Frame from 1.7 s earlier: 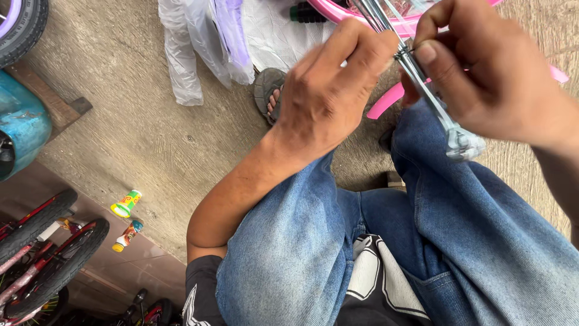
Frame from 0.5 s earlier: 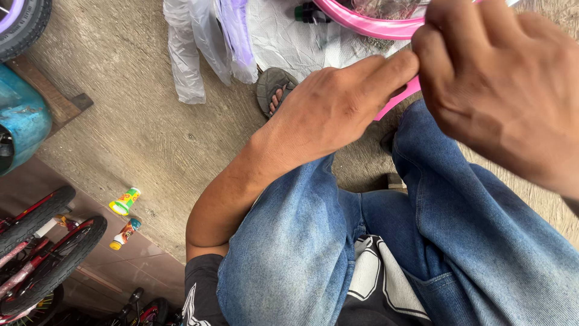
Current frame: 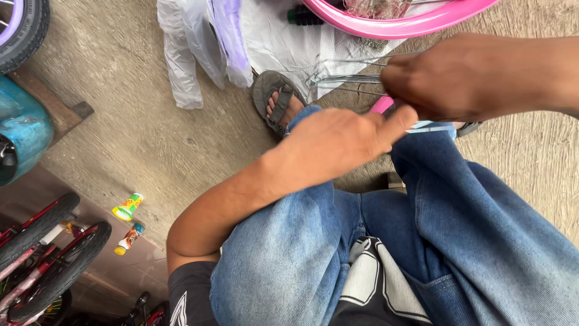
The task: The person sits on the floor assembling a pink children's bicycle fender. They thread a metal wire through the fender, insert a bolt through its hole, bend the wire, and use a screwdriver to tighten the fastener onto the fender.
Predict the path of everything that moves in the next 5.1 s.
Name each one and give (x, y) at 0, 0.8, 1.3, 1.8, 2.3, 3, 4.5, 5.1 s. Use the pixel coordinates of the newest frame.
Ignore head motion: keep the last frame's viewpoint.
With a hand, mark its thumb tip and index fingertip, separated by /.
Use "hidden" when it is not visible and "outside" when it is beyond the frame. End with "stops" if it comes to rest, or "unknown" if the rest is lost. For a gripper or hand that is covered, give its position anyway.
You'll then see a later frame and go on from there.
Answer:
bundle of U-shaped metal wires: (357, 80) (402, 73) (339, 30) (342, 32) (308, 33) (322, 62) hidden hidden
left hand: (387, 143)/(406, 114) (351, 109)/(358, 100) (303, 86)/(310, 93) (316, 88)/(323, 94) (296, 79)/(301, 76) outside outside outside
right hand: (405, 106)/(412, 88) (535, 36)/(517, 16) (378, 76)/(381, 63) (378, 78)/(390, 48) (369, 79)/(377, 72) outside unknown

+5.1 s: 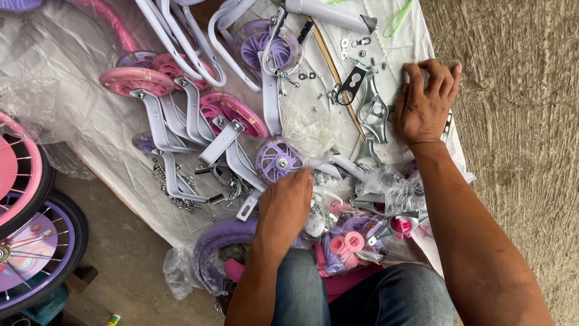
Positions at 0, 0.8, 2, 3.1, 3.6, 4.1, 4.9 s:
small metal clips: (336, 95) (336, 95) hidden (335, 66) (317, 81) (317, 80) (338, 97)
flat metal plate with holes: (351, 85) (354, 81) (372, 94) stops
left hand: (308, 184)/(306, 174) (367, 134)/(351, 108) (353, 56)/(343, 28) (342, 74)/(335, 62) (316, 91)/(314, 91) (316, 86)/(312, 78) (345, 92)/(330, 88)
right hand: (405, 87)/(408, 70) (409, 91)/(409, 70) (414, 89)/(413, 68) (416, 93)/(415, 72) stops

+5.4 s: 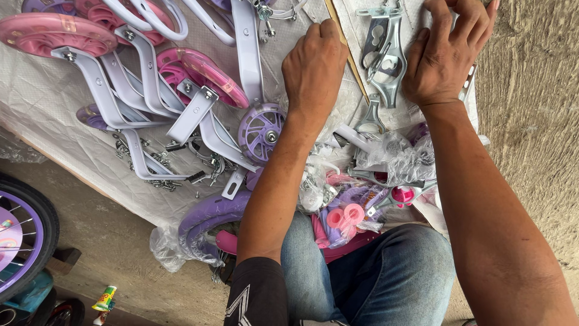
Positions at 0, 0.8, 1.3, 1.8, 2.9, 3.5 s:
short pink fender: hidden hidden (327, 259) (327, 259) (327, 259) (342, 245)
small metal clips: hidden hidden hidden hidden (251, 205) (245, 221)
left hand: (343, 41)/(330, 32) (302, 143)/(297, 144) (318, 102)/(313, 95) unknown

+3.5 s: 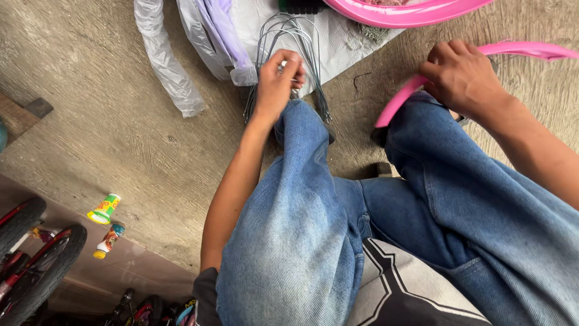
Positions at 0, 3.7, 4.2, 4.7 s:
short pink fender: (475, 52) (467, 62) stops

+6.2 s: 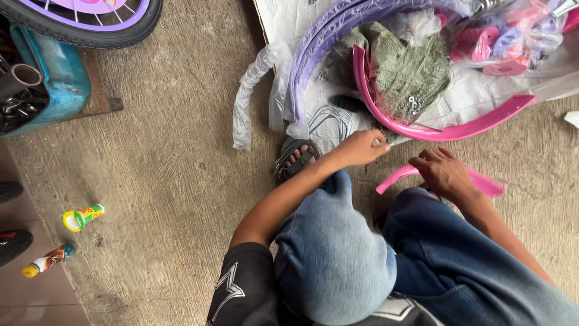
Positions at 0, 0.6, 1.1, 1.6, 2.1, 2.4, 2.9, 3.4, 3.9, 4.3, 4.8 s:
short pink fender: (441, 174) (437, 191) (435, 192) (433, 190) (433, 189) (433, 190) (429, 186) (431, 192) (428, 186) (417, 181) (488, 155)
small silver bolt: hidden hidden hidden hidden hidden hidden hidden hidden hidden (333, 101) (351, 112)
left hand: (388, 148)/(382, 142) (370, 161)/(370, 161) (367, 163)/(368, 161) (364, 163)/(368, 159) (365, 162)/(368, 157) (351, 139)/(350, 144) outside outside outside (326, 94)/(335, 97) (342, 106)/(352, 108)
right hand: (419, 171)/(410, 163) (396, 179)/(400, 180) (397, 178)/(402, 180) (400, 180)/(397, 172) (398, 183)/(396, 174) (398, 188)/(399, 181) (396, 193)/(401, 188) (395, 200)/(404, 197) (392, 193)/(400, 191) (401, 180)/(398, 176) (500, 162)/(401, 145)

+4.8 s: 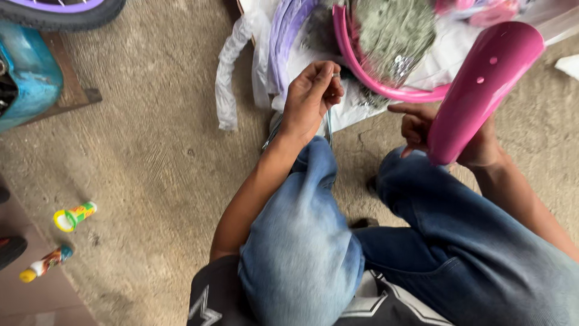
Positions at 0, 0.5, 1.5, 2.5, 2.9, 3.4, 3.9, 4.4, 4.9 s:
short pink fender: (478, 89) (422, 99) (398, 120) (369, 159) (361, 139) (352, 136) (353, 140) (358, 138) (360, 136)
small silver bolt: (336, 75) (412, 83) (390, 94) (362, 98) (357, 106) (352, 113) (348, 119) (355, 117) (358, 115)
small silver washer: hidden hidden hidden hidden hidden hidden hidden (398, 71) (394, 96)
left hand: (326, 70)/(337, 72) (403, 98)/(409, 82) (392, 101)/(393, 85) (352, 90)/(363, 94) (347, 92)/(353, 99) (332, 110)/(341, 107) (334, 116)/(341, 110) (338, 113)/(345, 111) (339, 106)/(347, 109)
right hand: (492, 105)/(390, 105) (426, 107)/(359, 143) (391, 123)/(352, 167) (364, 154)/(354, 166) (351, 138)/(339, 145) (394, 84)/(401, 78) (400, 86)/(404, 79) (401, 79)/(409, 75) (396, 95)/(401, 95)

